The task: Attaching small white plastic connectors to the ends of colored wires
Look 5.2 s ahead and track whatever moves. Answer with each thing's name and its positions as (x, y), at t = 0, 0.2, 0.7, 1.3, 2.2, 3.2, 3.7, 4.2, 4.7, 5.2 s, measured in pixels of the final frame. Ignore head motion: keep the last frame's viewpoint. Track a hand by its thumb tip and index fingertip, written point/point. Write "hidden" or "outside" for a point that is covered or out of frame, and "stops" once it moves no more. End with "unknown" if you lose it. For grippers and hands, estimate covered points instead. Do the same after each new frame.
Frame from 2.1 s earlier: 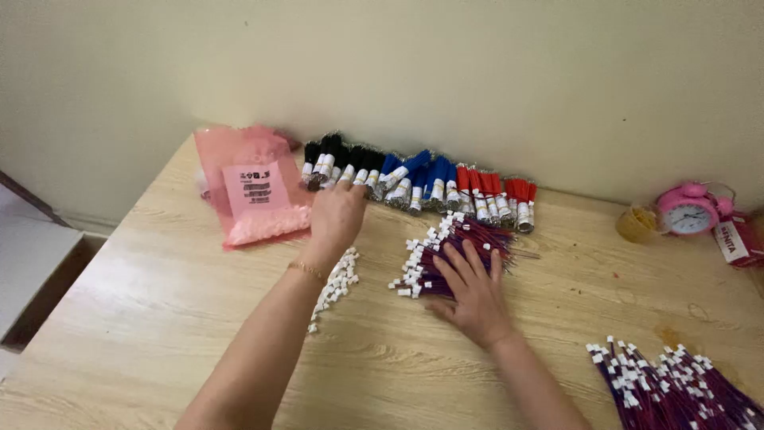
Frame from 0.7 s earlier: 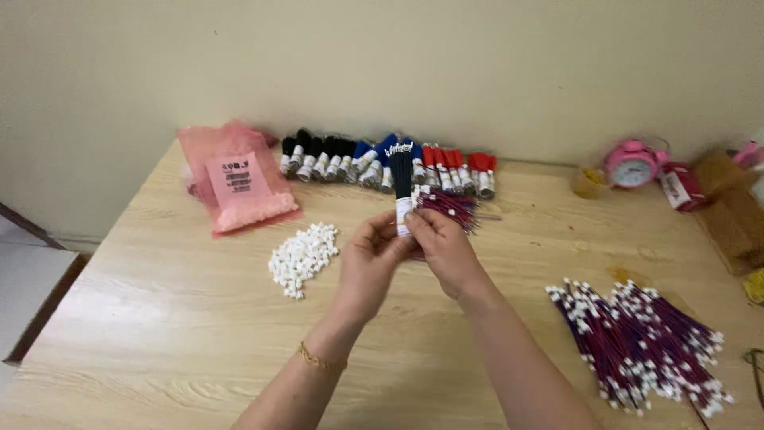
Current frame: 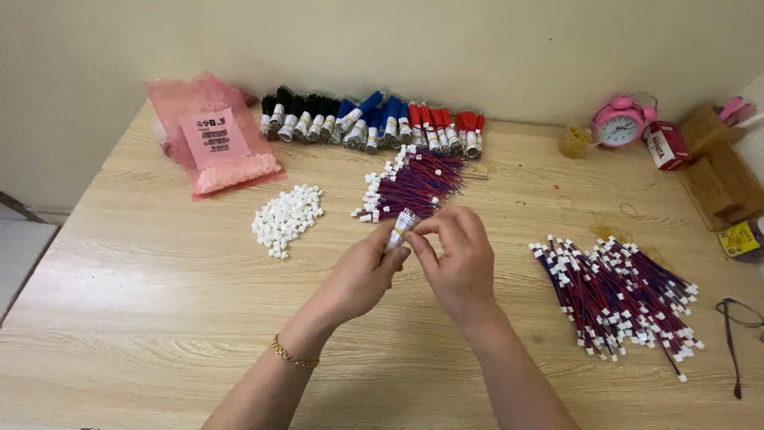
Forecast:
bundle of black wires: (395, 239) (396, 236) (398, 236) (397, 248) (381, 231) (414, 238) (413, 248) (407, 253) (427, 264) (420, 264)
white paper wrapper: (402, 229) (402, 226) (403, 227) (412, 246) (385, 204) (422, 232) (421, 226) (431, 238) (470, 264) (726, 422)
thin rubber band: (402, 231) (402, 226) (405, 227) (434, 209) (421, 209) (531, 202) (566, 200) stops
left hand: (405, 252)/(410, 228) (405, 248)/(410, 221) (406, 245)/(413, 217) (401, 256)/(409, 238) (386, 220)/(394, 208) (419, 255)/(424, 223) (419, 255)/(420, 215) (412, 271)/(413, 254) (410, 281)/(409, 255) (412, 280)/(412, 254)
right hand: (410, 232)/(420, 230) (407, 232)/(412, 233) (414, 234)/(419, 239) (436, 204)/(435, 205) (435, 217)/(430, 225) (481, 196)/(482, 200) (466, 213)/(469, 193) (430, 243)/(440, 196) (477, 264)/(481, 244) (705, 373)/(713, 354)

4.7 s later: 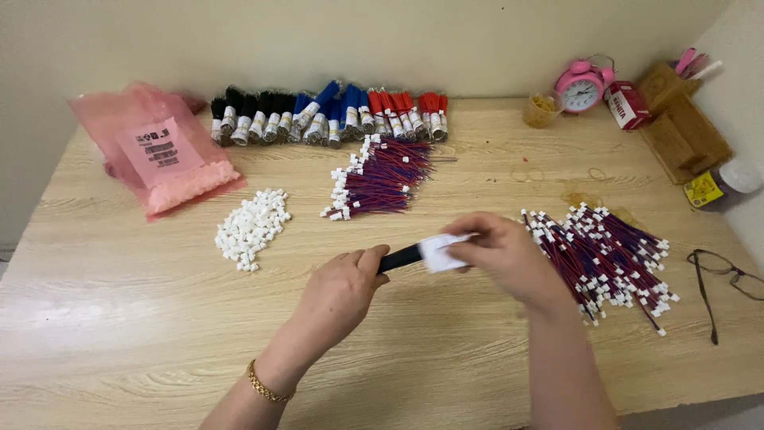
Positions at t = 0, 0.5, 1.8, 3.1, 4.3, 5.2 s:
bundle of black wires: (400, 258) (394, 258) (439, 249) (467, 253) stops
white paper wrapper: (443, 252) (705, 375) (705, 392) stops
red and blue wires with white connector: hidden hidden hidden (374, 211) (373, 246) (376, 242)
few loose black wires: hidden hidden hidden (440, 219) (394, 238) (399, 234)
left hand: (385, 278)/(382, 251) (388, 275)/(385, 249) (403, 168)/(401, 160) (358, 200)/(360, 193) (353, 240)/(363, 235) (360, 234)/(367, 230)
right hand: (450, 252)/(452, 231) (679, 328)/(685, 309) (441, 255)/(444, 239) (423, 223)/(418, 222) (381, 243)/(385, 252) (388, 236)/(386, 239)

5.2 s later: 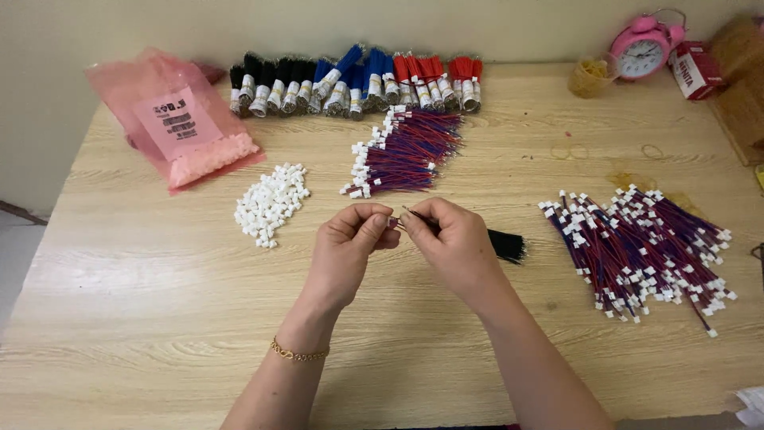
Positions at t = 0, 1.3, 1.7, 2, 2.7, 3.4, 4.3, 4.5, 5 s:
red and blue wires with white connector: (396, 223) (401, 259) stops
red and blue wires with white connector: hidden hidden hidden (442, 146) (402, 223) (389, 241) (388, 249) stops
few loose black wires: (420, 219) (501, 175) (490, 193) (486, 186) (414, 222) (403, 232) (414, 247) (406, 244) (424, 221)
left hand: (379, 216)/(387, 211) (419, 192)/(414, 183) (436, 167)/(420, 164) (440, 154)/(436, 147) (394, 219)/(396, 211) (374, 234)/(383, 230) (374, 248)/(382, 234) (371, 247)/(379, 234) (368, 246)/(372, 236)
right hand: (408, 220)/(406, 223) (494, 180)/(488, 188) (484, 199)/(483, 197) (485, 194)/(483, 190) (412, 226)/(410, 223) (396, 243)/(398, 240) (399, 256)/(401, 254) (392, 253)/(395, 252) (401, 233)/(397, 233)

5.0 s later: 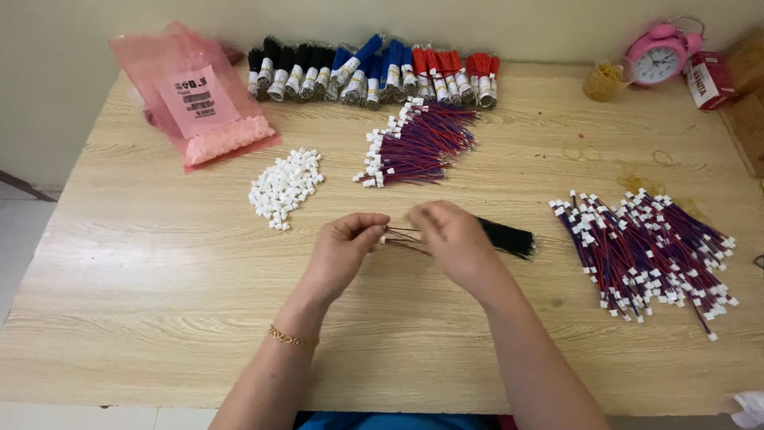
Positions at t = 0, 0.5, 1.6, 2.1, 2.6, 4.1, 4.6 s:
bundle of black wires: (506, 238) (506, 238) (506, 238) (506, 238) (506, 238) (506, 238) (481, 228)
red and blue wires with white connector: hidden hidden (395, 210) (401, 218) (404, 213) (414, 224) (403, 240)
few loose black wires: (442, 206) (458, 187) (407, 210) hidden hidden hidden hidden
left hand: (382, 230)/(386, 221) (393, 172)/(389, 168) (376, 208)/(381, 195) (387, 219)/(392, 205) (389, 216)/(394, 203) (395, 221)/(400, 212) (368, 238)/(370, 231)
right hand: (418, 216)/(414, 217) (463, 192)/(458, 199) (413, 213)/(413, 213) (411, 220)/(416, 224) (414, 216)/(417, 220) (430, 215)/(427, 210) (476, 227)/(478, 218)

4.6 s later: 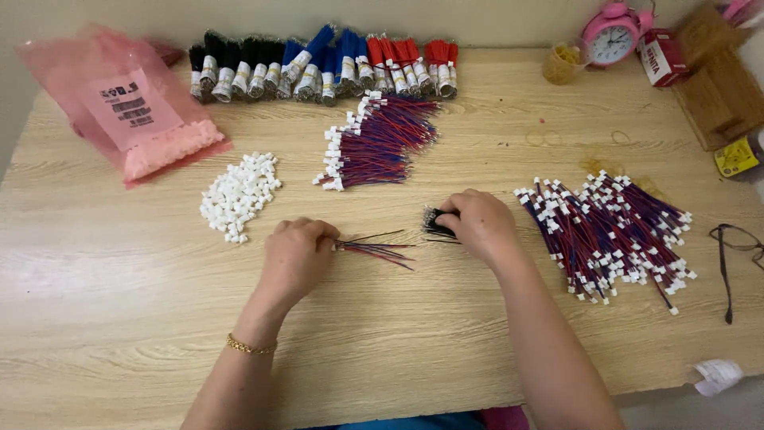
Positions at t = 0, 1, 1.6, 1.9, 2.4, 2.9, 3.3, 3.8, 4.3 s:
bundle of black wires: (446, 223) (473, 224) (479, 239) (486, 244) (495, 243) (484, 246) (495, 249) (497, 251) (484, 248)
large pile of colored wires with white connectors: (606, 238) (606, 238) (606, 238) (606, 238) (669, 228) (660, 237) stops
red and blue wires with white connector: (372, 251) (366, 257) (372, 256) (389, 255) (388, 254) (353, 257) stops
red and blue wires with white connector: (374, 247) (367, 253) (373, 252) (368, 252) (359, 252) (351, 252) stops
red and blue wires with white connector: (369, 241) (367, 250) (371, 247) (367, 248) (361, 249) (355, 250) stops
small bunch of black wires: hidden hidden hidden hidden hidden hidden (509, 204) (642, 183) hidden
left hand: (333, 242)/(335, 234) (351, 261)/(349, 252) (364, 258)/(362, 238) (384, 264)/(383, 242) (386, 264)/(382, 243) (457, 293)/(470, 256) (502, 299)/(498, 232) (507, 297)/(501, 231) (419, 199)/(429, 164)
right hand: (443, 222)/(445, 212) (464, 230)/(476, 215) (466, 226)/(488, 220) (483, 214)/(494, 216) (573, 189)/(572, 197) (478, 232)/(489, 229) (507, 214)/(505, 214) (640, 165)/(636, 168) (418, 237)/(419, 234)

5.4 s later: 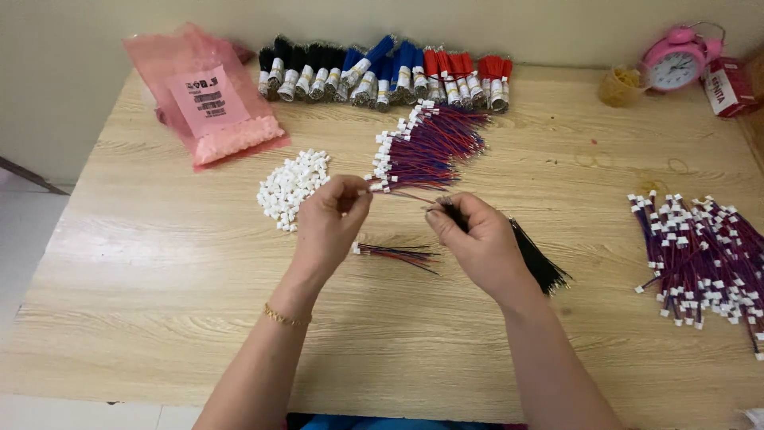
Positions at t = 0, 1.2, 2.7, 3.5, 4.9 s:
red and blue wires with white connector: (396, 193) (412, 226) (411, 230) (412, 225) (406, 238)
small bunch of black wires: (454, 215) (446, 223) (439, 226) (427, 226) (457, 209)
left hand: (369, 199)/(369, 187) (401, 219)/(407, 220) (397, 217)/(414, 223) (406, 222)/(414, 229) (395, 188)/(394, 181)
right hand: (433, 215)/(431, 211) (427, 230)/(430, 232) (424, 234)/(429, 238) (415, 232)/(421, 236) (437, 212)/(438, 205)

